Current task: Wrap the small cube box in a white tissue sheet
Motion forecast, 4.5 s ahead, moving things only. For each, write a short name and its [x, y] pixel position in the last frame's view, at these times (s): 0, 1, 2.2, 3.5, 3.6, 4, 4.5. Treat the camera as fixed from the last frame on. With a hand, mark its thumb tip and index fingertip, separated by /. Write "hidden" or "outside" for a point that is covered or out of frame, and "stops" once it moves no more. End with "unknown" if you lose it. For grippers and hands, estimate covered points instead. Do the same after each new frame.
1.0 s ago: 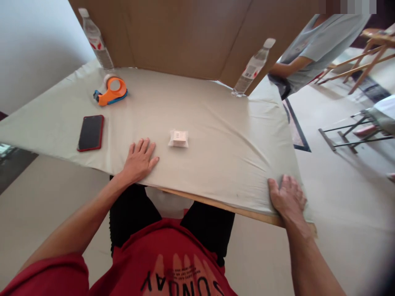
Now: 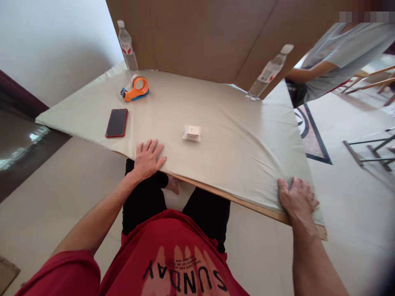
small cream cube box: [193, 132] [193, 132] [195, 130] [204, 136] [202, 138] [193, 145] [193, 142]
white tissue sheet: [192, 134] [192, 134] [194, 129] [205, 133] [204, 133] [198, 139] [194, 137]
left hand: [164, 157]/[163, 145] [172, 138]/[171, 136] [196, 128]/[195, 119] [200, 140]/[206, 121] [202, 136]/[204, 121] [199, 129]/[197, 132] [196, 121]/[193, 125]
right hand: [284, 179]/[294, 178] [275, 181]/[272, 179] [200, 130]/[205, 112] [212, 116]/[210, 120] [214, 114]/[211, 120] [219, 110]/[211, 117] [195, 127]/[199, 124]

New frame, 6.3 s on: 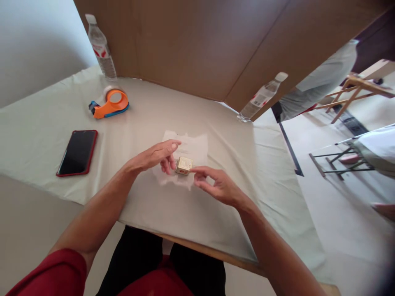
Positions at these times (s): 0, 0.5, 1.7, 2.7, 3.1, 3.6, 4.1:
small cream cube box: [184, 165] [184, 165] [235, 174] [232, 176] [183, 169] stops
left hand: [178, 150]/[181, 146] [181, 176]/[182, 149] [183, 188]/[182, 160] [178, 186]/[175, 160] [178, 186]/[175, 156] [177, 184]/[176, 155] [164, 178]/[171, 158]
right hand: [196, 182]/[189, 173] [190, 176]/[188, 164] [183, 164]/[182, 153] [227, 179]/[229, 167] [183, 175]/[179, 160] [179, 175]/[178, 159] [182, 176]/[179, 157]

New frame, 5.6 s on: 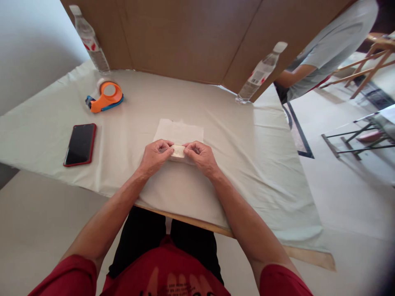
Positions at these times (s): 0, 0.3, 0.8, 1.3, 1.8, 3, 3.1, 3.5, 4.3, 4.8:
white tissue sheet: [179, 141] [179, 143] [178, 143] [180, 146] [180, 147] [186, 148] [187, 148] [191, 148] [191, 146] [182, 148]
left hand: [173, 149]/[170, 152] [173, 150]/[170, 154] [174, 151]/[169, 154] [157, 149]/[157, 145] [160, 150]/[151, 151] [166, 153]/[163, 152] [166, 153]/[164, 152] [169, 151]/[166, 148] [174, 155]/[178, 153] [175, 156]/[181, 152]
right hand: [184, 149]/[187, 153] [184, 149]/[187, 153] [186, 149]/[183, 148] [173, 158]/[170, 153] [173, 157]/[170, 153] [173, 157]/[171, 155] [172, 157]/[170, 153] [172, 158]/[172, 154] [189, 150]/[184, 149] [201, 155]/[207, 151]

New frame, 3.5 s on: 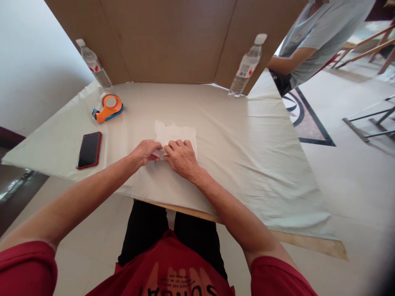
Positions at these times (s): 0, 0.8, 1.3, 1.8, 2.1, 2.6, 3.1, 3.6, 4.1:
left hand: [163, 149]/[160, 147] [168, 152]/[172, 150] [169, 153]/[175, 149] [170, 152]/[176, 148] [172, 152]/[177, 150] [171, 153]/[176, 147] [172, 152]/[175, 146] [172, 152]/[175, 147] [172, 153]/[177, 143]
right hand: [166, 155]/[166, 151] [179, 146]/[175, 146] [193, 150]/[201, 147] [184, 147]/[194, 137] [180, 145]/[188, 134] [175, 147]/[178, 137] [178, 150]/[173, 137] [184, 141]/[180, 140] [175, 136]/[181, 138]

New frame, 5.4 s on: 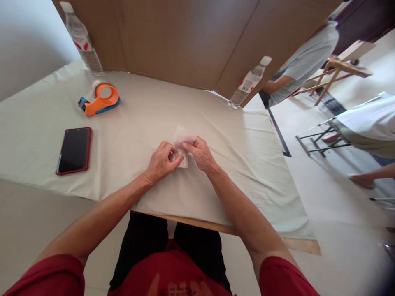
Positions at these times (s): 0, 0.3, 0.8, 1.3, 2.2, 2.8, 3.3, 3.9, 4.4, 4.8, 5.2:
white tissue sheet: [183, 148] [183, 147] [184, 145] [184, 145] [177, 159] [180, 155] [179, 153] [179, 154] [180, 155] stops
left hand: [179, 157]/[175, 154] [178, 156]/[171, 150] [178, 155]/[177, 151] [179, 155]/[177, 153] [174, 156]/[174, 150] [180, 158]/[178, 142] [180, 156]/[173, 141] [179, 161]/[177, 153] [181, 164]/[179, 151] [183, 165]/[179, 156] [182, 165]/[178, 158]
right hand: [181, 143]/[181, 140] [184, 141]/[184, 138] [185, 140]/[184, 136] [183, 140]/[183, 137] [176, 171]/[177, 158] [180, 152]/[180, 151] [189, 151]/[189, 149] [185, 149]/[181, 155] [183, 151]/[183, 160] [182, 152]/[182, 160] [189, 146]/[188, 147]

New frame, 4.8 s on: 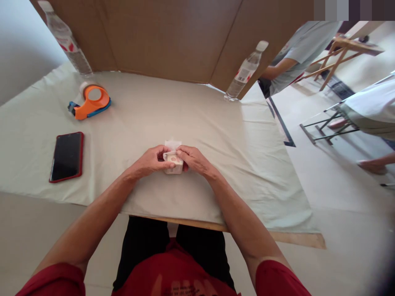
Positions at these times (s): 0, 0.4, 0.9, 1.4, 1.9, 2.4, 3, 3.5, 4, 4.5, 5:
white tissue sheet: [173, 157] [174, 157] [174, 160] [173, 158] [174, 160] [175, 162] [171, 164] [170, 165] [171, 164] [174, 164] [174, 164]
left hand: [176, 165]/[173, 156] [176, 165]/[172, 158] [175, 162]/[171, 149] [174, 155]/[168, 138] [172, 156]/[168, 140] [174, 157]/[173, 144] [173, 156]/[172, 156] [172, 155]/[172, 156] [172, 156]/[172, 157] [164, 148]/[165, 149] [160, 144]/[156, 156]
right hand: [176, 152]/[177, 160] [183, 145]/[183, 145] [175, 149]/[176, 151] [176, 160]/[174, 143] [178, 153]/[175, 146] [174, 148]/[176, 152] [175, 161]/[171, 156] [173, 163]/[171, 162] [178, 163]/[171, 155] [201, 148]/[197, 147] [200, 147]/[195, 146]

